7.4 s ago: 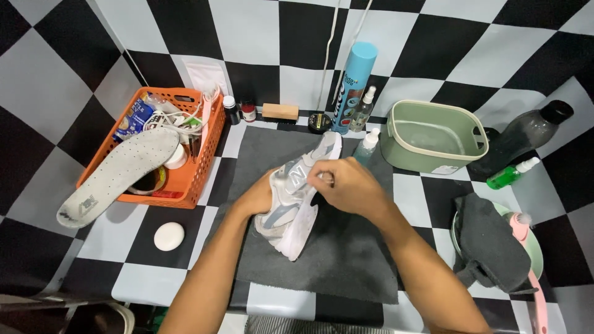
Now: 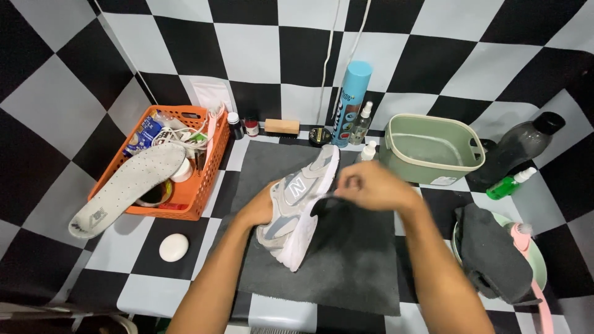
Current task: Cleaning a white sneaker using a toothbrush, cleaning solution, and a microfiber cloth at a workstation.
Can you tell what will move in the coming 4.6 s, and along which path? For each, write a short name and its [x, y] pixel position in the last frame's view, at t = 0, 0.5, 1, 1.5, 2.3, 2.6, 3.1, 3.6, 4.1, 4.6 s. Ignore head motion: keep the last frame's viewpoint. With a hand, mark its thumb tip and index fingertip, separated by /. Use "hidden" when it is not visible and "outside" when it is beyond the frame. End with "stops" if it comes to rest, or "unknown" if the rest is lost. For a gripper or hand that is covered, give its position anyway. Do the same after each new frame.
clear toothbrush: [332, 194] [319, 202] [318, 194] [316, 186] [311, 198] [309, 204] [317, 181] [361, 156] [429, 155] [421, 154]
right hand: [338, 193]/[339, 195] [321, 203]/[325, 206] [310, 193]/[314, 198] [314, 186]/[317, 194] [307, 194]/[309, 202] [306, 204]/[308, 208] [312, 189]/[314, 191] [359, 164]/[356, 156] [439, 154]/[437, 153] [429, 154]/[427, 155]

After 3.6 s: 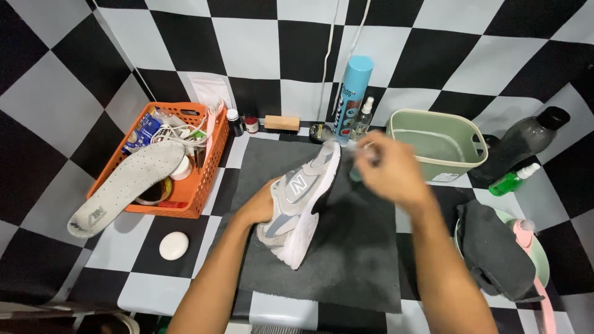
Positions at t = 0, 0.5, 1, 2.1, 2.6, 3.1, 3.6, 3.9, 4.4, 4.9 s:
clear toothbrush: [362, 152] [431, 150] [423, 149] [328, 168] [319, 186] [318, 186] [323, 177] [321, 181] [323, 195] [319, 196]
right hand: [360, 159]/[357, 152] [441, 149]/[439, 148] [431, 149]/[429, 150] [340, 174]/[339, 172] [314, 190]/[316, 188] [312, 189]/[315, 190] [316, 185]/[318, 184] [313, 191]/[314, 187] [325, 197]/[325, 196] [322, 201]/[323, 201]

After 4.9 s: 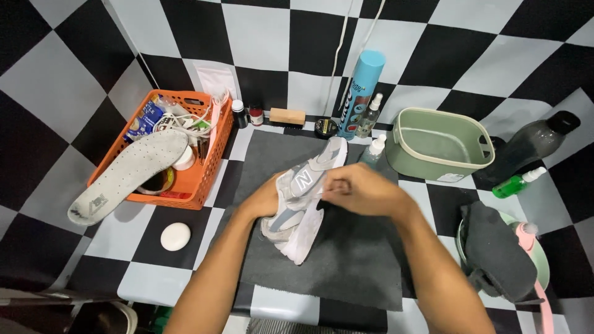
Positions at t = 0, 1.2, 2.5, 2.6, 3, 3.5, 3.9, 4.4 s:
clear toothbrush: [326, 193] [343, 187] [358, 173] [336, 193] [324, 184] [324, 183] [329, 175] [324, 184]
right hand: [329, 198]/[329, 198] [355, 184]/[353, 184] [364, 179]/[362, 178] [346, 193]/[344, 192] [320, 188]/[321, 190] [320, 185]/[321, 190] [323, 179]/[325, 183] [322, 184]/[323, 187]

